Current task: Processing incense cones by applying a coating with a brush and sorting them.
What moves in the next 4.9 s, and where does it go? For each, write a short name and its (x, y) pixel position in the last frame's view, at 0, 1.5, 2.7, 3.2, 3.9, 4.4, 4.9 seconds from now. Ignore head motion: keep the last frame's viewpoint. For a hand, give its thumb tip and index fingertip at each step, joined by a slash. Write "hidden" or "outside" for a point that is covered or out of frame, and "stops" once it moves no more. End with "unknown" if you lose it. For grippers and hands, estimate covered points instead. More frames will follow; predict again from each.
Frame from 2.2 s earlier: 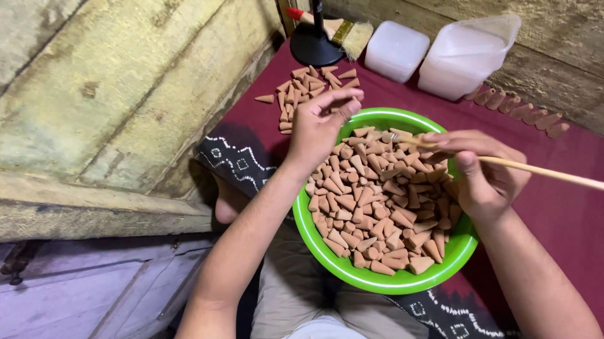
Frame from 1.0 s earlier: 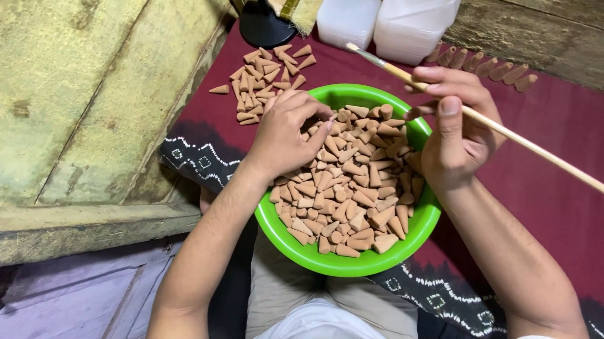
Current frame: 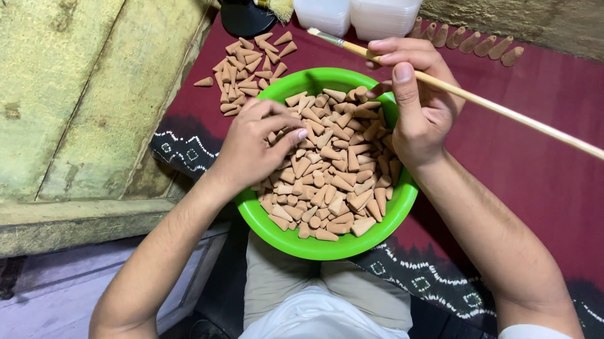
long thin wooden paintbrush: (461, 93) (403, 106) (395, 114) (393, 114) (393, 108) (406, 108) (395, 116)
left hand: (302, 132)/(302, 119) (282, 88)/(289, 74) (278, 93)/(283, 71) (283, 99)/(286, 77) (283, 100)/(285, 79) (281, 97)/(286, 76) (284, 99)/(283, 74)
right hand: (401, 64)/(384, 61) (351, 94)/(348, 93) (353, 107)/(351, 110) (364, 108)/(362, 110) (371, 105)/(365, 107) (366, 102)/(358, 105) (355, 109)/(345, 109)

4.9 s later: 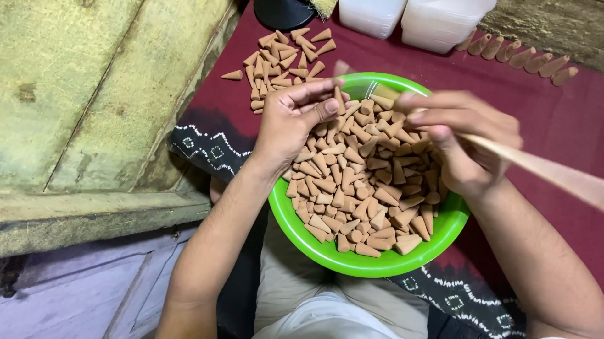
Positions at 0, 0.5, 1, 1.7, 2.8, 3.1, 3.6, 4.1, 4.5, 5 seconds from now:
long thin wooden paintbrush: (479, 140) (490, 131) (499, 120) (500, 122) (514, 118) (523, 119) (574, 125) (555, 122) (498, 116) (458, 108)
left hand: (339, 107)/(340, 80) (350, 112)/(341, 106) (352, 111)/(342, 108) (347, 103)/(351, 91) (335, 90)/(330, 79) (312, 71)/(309, 61) (281, 78)/(276, 69) (348, 148)/(343, 114) (364, 172)/(358, 137) (338, 113)/(342, 92)
right hand: (431, 128)/(415, 125) (457, 124)/(433, 128) (456, 124)/(433, 127) (450, 119)/(431, 118) (475, 107)/(449, 104) (476, 108)/(448, 105) (474, 105)/(444, 108) (471, 104)/(444, 105) (470, 103)/(448, 107) (480, 106)/(461, 104)

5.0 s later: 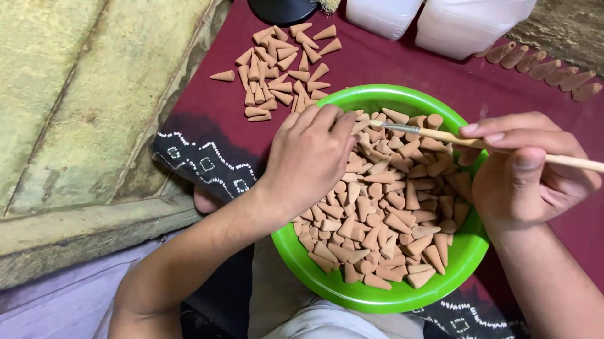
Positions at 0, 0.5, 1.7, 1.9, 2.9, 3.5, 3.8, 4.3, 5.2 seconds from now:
long thin wooden paintbrush: (495, 147) (511, 151) (593, 232) outside (515, 189) (538, 197) outside (585, 199) (540, 193)
brown incense cone: hidden hidden (345, 144) (344, 143) (345, 159) (342, 162) (341, 160) (342, 155) (338, 158)
left hand: (348, 135)/(352, 111) (328, 140)/(342, 116) (340, 146)/(349, 121) (339, 143)/(348, 120) (354, 170)/(346, 152) (347, 163)/(357, 139) (342, 154)/(352, 131) (347, 160)/(349, 136) (346, 169)/(346, 144)
right hand: (526, 151)/(497, 141) (516, 150)/(491, 140) (483, 190)/(454, 179) (487, 185)/(456, 180) (507, 192)/(471, 181) (488, 187)/(464, 183) (494, 198)/(454, 194) (510, 192)/(471, 181) (494, 187)/(466, 181)

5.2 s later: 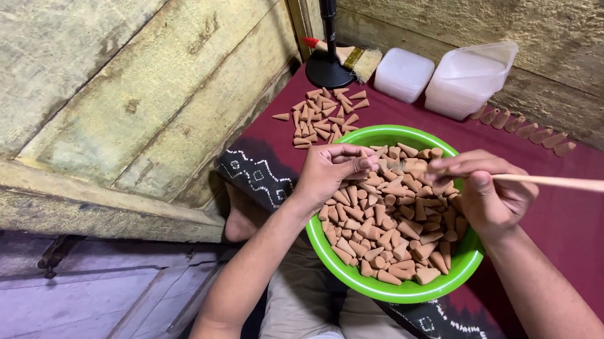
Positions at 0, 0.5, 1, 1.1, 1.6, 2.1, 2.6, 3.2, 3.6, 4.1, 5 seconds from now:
long thin wooden paintbrush: (500, 177) (491, 177) (487, 178) (483, 178) (488, 180) (486, 184) (486, 179) (485, 177) (485, 171) (490, 174) (486, 168)
right hand: (471, 174)/(453, 172) (466, 178)/(449, 177) (471, 181)/(454, 183) (473, 179)/(453, 176) (474, 182)/(453, 181) (470, 182)/(451, 184) (465, 177)/(447, 174) (458, 176)/(441, 174) (465, 175)/(450, 176) (465, 174)/(450, 174) (482, 169)/(463, 166)

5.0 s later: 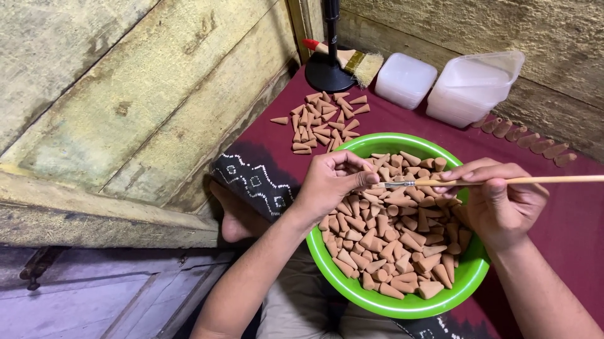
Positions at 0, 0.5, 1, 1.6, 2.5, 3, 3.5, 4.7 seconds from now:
long thin wooden paintbrush: (496, 182) (494, 178) (498, 180) (496, 179) (495, 180) (493, 200) (493, 217) (493, 216)
brown incense cone: (370, 173) (372, 173) (374, 180) (374, 179) (373, 178) (372, 178) (377, 186) (377, 183)
left hand: (375, 178)/(372, 169) (376, 181)/(373, 174) (376, 178)/(376, 172) (374, 176)/(373, 172) (375, 173)/(378, 167) (371, 172)/(380, 156) (381, 183)/(385, 168) (378, 181)/(382, 165)
right hand: (493, 183)/(472, 179) (486, 180)/(466, 178) (495, 181)/(474, 183) (496, 181)/(474, 177) (489, 178)/(474, 177) (433, 190)/(439, 184) (411, 198)/(408, 189) (416, 196)/(413, 188)

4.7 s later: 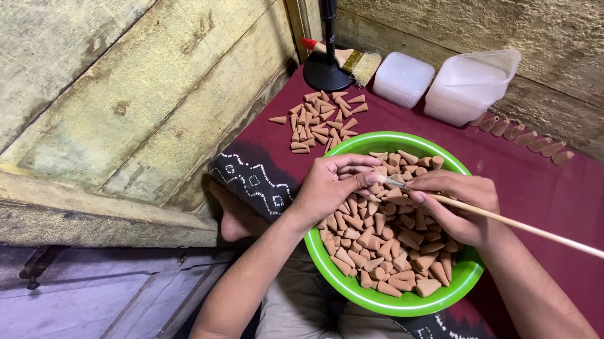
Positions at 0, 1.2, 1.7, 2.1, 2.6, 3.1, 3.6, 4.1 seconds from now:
left hand: (376, 181)/(380, 164) (378, 188)/(379, 175) (378, 196)/(377, 181) (383, 201)/(377, 189) (382, 201)/(375, 188) (381, 199)/(378, 186) (381, 196)/(380, 184) (380, 191)/(381, 179)
right hand: (414, 196)/(411, 187) (421, 208)/(412, 203) (420, 207)/(408, 196) (421, 211)/(409, 203) (417, 211)/(405, 199) (418, 207)/(406, 198) (418, 204)/(408, 194) (417, 205)/(409, 194)

